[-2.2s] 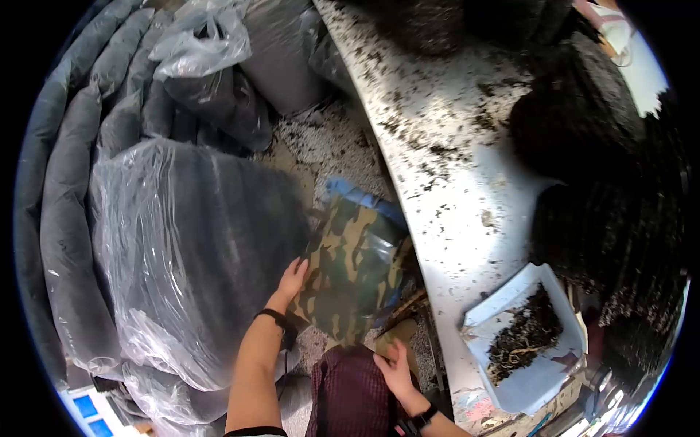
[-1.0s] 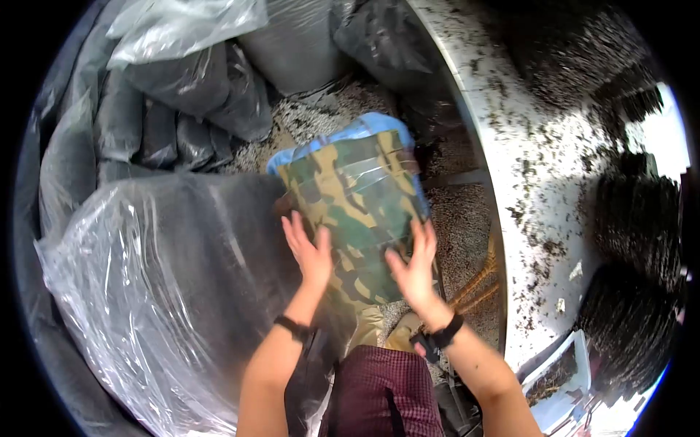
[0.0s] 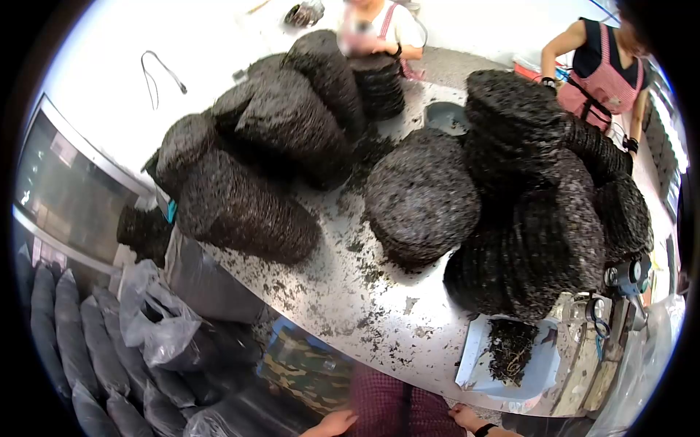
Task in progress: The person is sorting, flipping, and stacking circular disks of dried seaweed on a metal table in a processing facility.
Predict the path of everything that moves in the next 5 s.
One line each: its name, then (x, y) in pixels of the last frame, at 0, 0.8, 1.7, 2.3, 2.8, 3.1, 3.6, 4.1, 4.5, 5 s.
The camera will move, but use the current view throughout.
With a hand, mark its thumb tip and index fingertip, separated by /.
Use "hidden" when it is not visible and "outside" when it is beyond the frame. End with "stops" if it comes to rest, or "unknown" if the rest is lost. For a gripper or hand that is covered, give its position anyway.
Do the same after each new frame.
left hand: (357, 417)/(348, 418) (313, 351)/(310, 357) (270, 305)/(273, 300) (260, 284)/(263, 285) (261, 283)/(259, 292) (261, 284)/(262, 292) (263, 284)/(262, 287) (265, 287)/(256, 283) stops
right hand: (447, 413)/(451, 413) (403, 390)/(402, 391) (386, 399)/(391, 401) (425, 380)/(425, 368) (425, 381)/(426, 368) (424, 381)/(426, 368) (423, 381)/(423, 368) (424, 381)/(425, 369) (423, 381)/(424, 368) (436, 379)/(432, 373)

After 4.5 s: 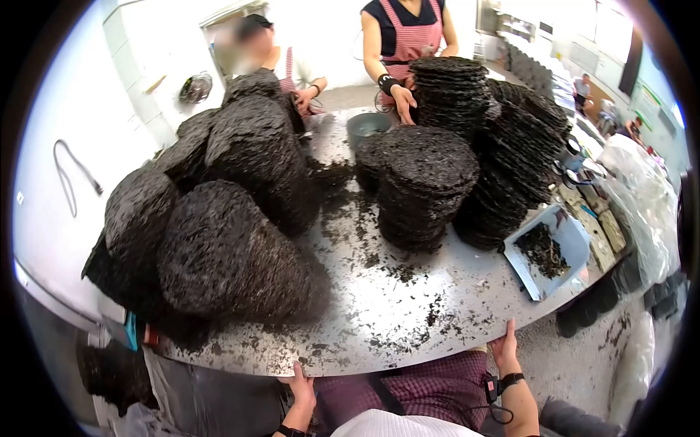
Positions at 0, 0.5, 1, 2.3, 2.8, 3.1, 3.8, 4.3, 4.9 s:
light blue dustpan with seaweed scraps: (546, 250) (546, 250) (546, 250) (534, 283) (485, 276) (479, 279) stops
tall stack of seaweed disks: (238, 257) (238, 257) (238, 257) (238, 257) (238, 252) (241, 250) (310, 202) (323, 176) (325, 198)
left hand: (295, 364)/(276, 371) (297, 365)/(281, 365) (295, 367)/(300, 365) (284, 372)/(256, 358) (278, 333)/(248, 315) (271, 326)/(242, 310) (317, 277)/(298, 262) (321, 243)/(303, 231) (291, 244)/(276, 226)
right hand: (513, 320)/(499, 319) (516, 315)/(504, 321) (516, 319)/(506, 328) (534, 327)/(547, 314) (498, 314)/(504, 308) (483, 338)/(484, 337) (308, 232)/(308, 182) (329, 189)/(333, 148) (356, 255)/(362, 225)

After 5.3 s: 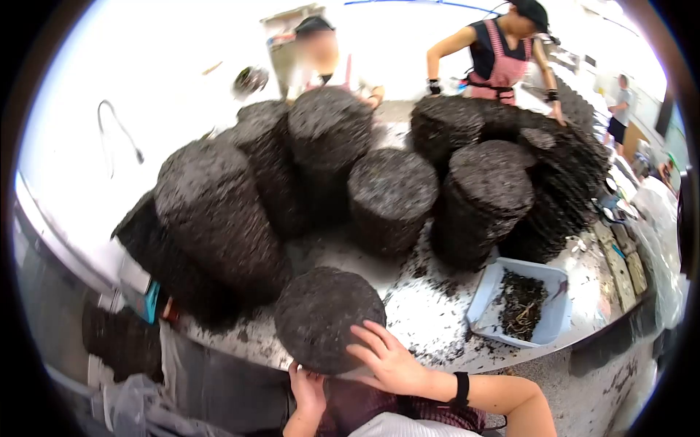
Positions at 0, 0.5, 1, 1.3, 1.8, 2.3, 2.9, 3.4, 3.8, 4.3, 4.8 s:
small stack of seaweed disks: (329, 318) (317, 310) (382, 320) (385, 322) (369, 329) (356, 332) (363, 338) (358, 342) (374, 339) (360, 343) (367, 342)
round dried seaweed disk: hidden hidden hidden hidden (419, 310) (433, 314) (433, 314) hidden hidden hidden hidden
round dried seaweed disk: hidden hidden hidden hidden hidden hidden hidden hidden hidden (389, 320) (436, 310)
left hand: (308, 362)/(302, 348) (310, 351)/(279, 340) (377, 358)/(361, 334) (385, 364)/(368, 337) (384, 373)/(360, 345) (358, 378)/(344, 352) (375, 384)/(355, 358) (372, 387)/(357, 361) (388, 388)/(372, 358) (379, 383)/(365, 357) (387, 388)/(371, 364)
right hand: (361, 373)/(353, 344) (343, 369)/(338, 341) (390, 369)/(406, 341) (397, 369)/(411, 339) (443, 342)/(443, 326) (475, 347)/(479, 341) (446, 366)/(452, 345) (451, 346)/(446, 339) (403, 381)/(403, 353) (431, 357)/(424, 340) (395, 386)/(395, 358)

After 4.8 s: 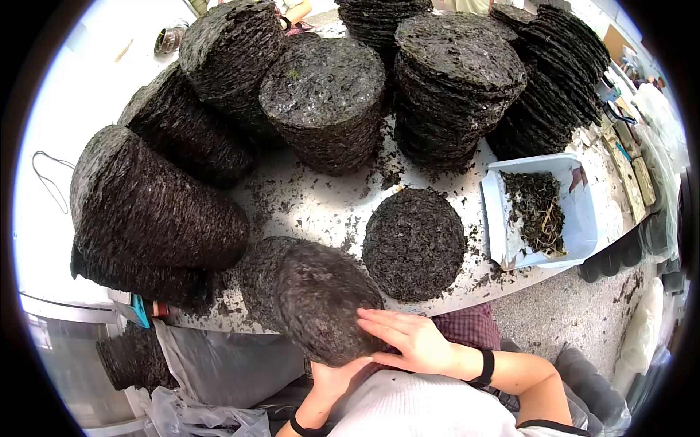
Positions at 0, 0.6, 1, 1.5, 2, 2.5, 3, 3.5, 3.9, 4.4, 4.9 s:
small stack of seaweed disks: (329, 303) (337, 299) (316, 301) (314, 306) (324, 305) (314, 315) hidden hidden hidden hidden hidden
small stack of seaweed disks: (269, 281) (269, 281) (269, 281) (269, 281) (269, 281) (269, 281) (269, 281) (289, 280) (306, 280) (302, 289) (321, 271)
round dried seaweed disk: hidden hidden hidden (318, 285) (411, 242) hidden hidden hidden hidden hidden hidden
round dried seaweed disk: hidden hidden hidden hidden hidden hidden (330, 301) (410, 240) (411, 233) stops
left hand: (368, 356)/(344, 327) (375, 352)/(353, 319) (349, 356)/(314, 321) (345, 359)/(312, 324) (353, 364)/(320, 325) (340, 371)/(306, 332) (335, 369)/(295, 326) (267, 310)/(261, 304) (304, 329)/(281, 303) (342, 343)/(322, 315) (357, 324)/(336, 297)
right hand: (376, 356)/(368, 321) (371, 353)/(360, 310) (459, 270)/(467, 248) (379, 341)/(370, 311) (365, 364)/(356, 330) (466, 271)/(477, 253) (396, 323)/(385, 294) (426, 311)/(425, 281) (347, 340)/(341, 299) (365, 332)/(350, 307) (359, 319)/(367, 283)

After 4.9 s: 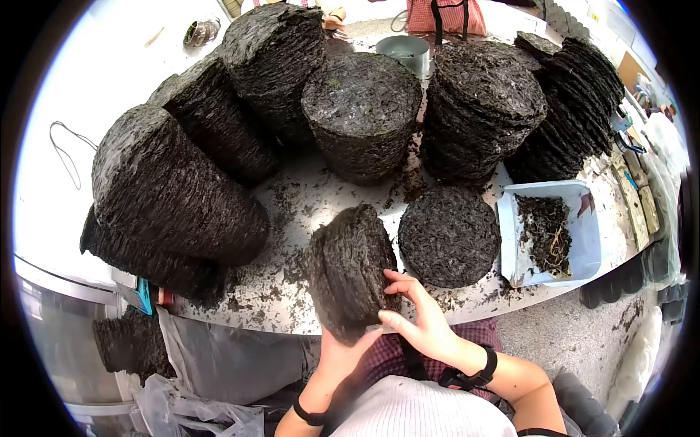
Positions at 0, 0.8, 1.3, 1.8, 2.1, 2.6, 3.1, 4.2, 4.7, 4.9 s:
small stack of seaweed disks: (352, 271) (354, 273) (326, 282) (351, 284) (345, 285) (356, 290) (356, 291) (339, 286) (356, 290) (355, 289)
round dried seaweed disk: hidden hidden (444, 231) (450, 234) (450, 234) (450, 234) (450, 234) (450, 234) (453, 236) (538, 196)
left hand: (377, 326)/(359, 299) (384, 330)/(345, 295) (328, 342)/(308, 315) (361, 336)/(341, 311) (348, 341)/(326, 315) (364, 341)/(351, 322) (366, 342)/(350, 318) (335, 340)/(320, 314) (341, 341)/(328, 317) (336, 340)/(321, 316)
right hand: (383, 319)/(392, 286) (393, 315)/(393, 281) (479, 261)/(482, 242) (376, 342)/(378, 312) (422, 248)/(421, 230) (420, 205)/(422, 206) (426, 205)/(430, 203) (535, 250)/(532, 241) (476, 281)/(475, 254) (554, 245)/(556, 226)

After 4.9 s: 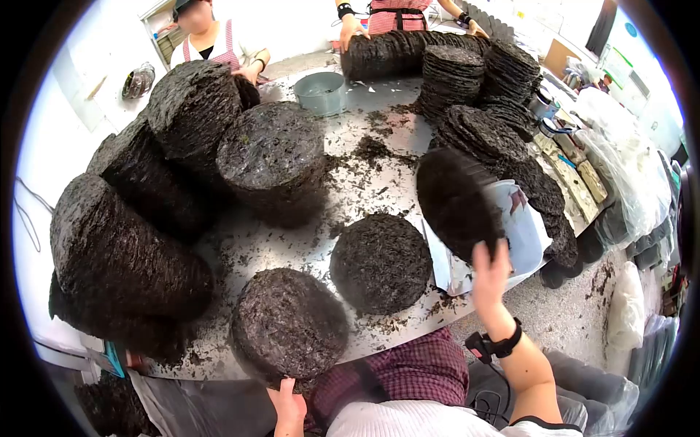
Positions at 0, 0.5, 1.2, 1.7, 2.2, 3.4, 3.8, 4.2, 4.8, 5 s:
small stack of seaweed disks: (290, 328) (294, 325) (296, 305) (287, 308) (289, 307) hidden (295, 306) (293, 306) stops
round dried seaweed disk: (459, 205) (380, 262) stops
loose bunch of seaweed disks: (541, 202) (541, 202) (552, 203) (556, 181) (556, 160) (577, 199) (595, 185) (584, 197) (537, 104) (493, 111)
left hand: (287, 377)/(271, 357) (288, 374)/(272, 356) (271, 340)/(281, 325) (263, 344)/(272, 329) (264, 344)/(273, 328) unknown
right hand: (478, 250)/(477, 232) (414, 312)/(412, 284) (573, 246)/(566, 248) (551, 235)/(556, 221) (544, 203)/(542, 167) (568, 206)/(585, 182) (571, 218)/(605, 214) (564, 228)/(595, 215) (550, 118)/(535, 121) (501, 121)/(505, 143)

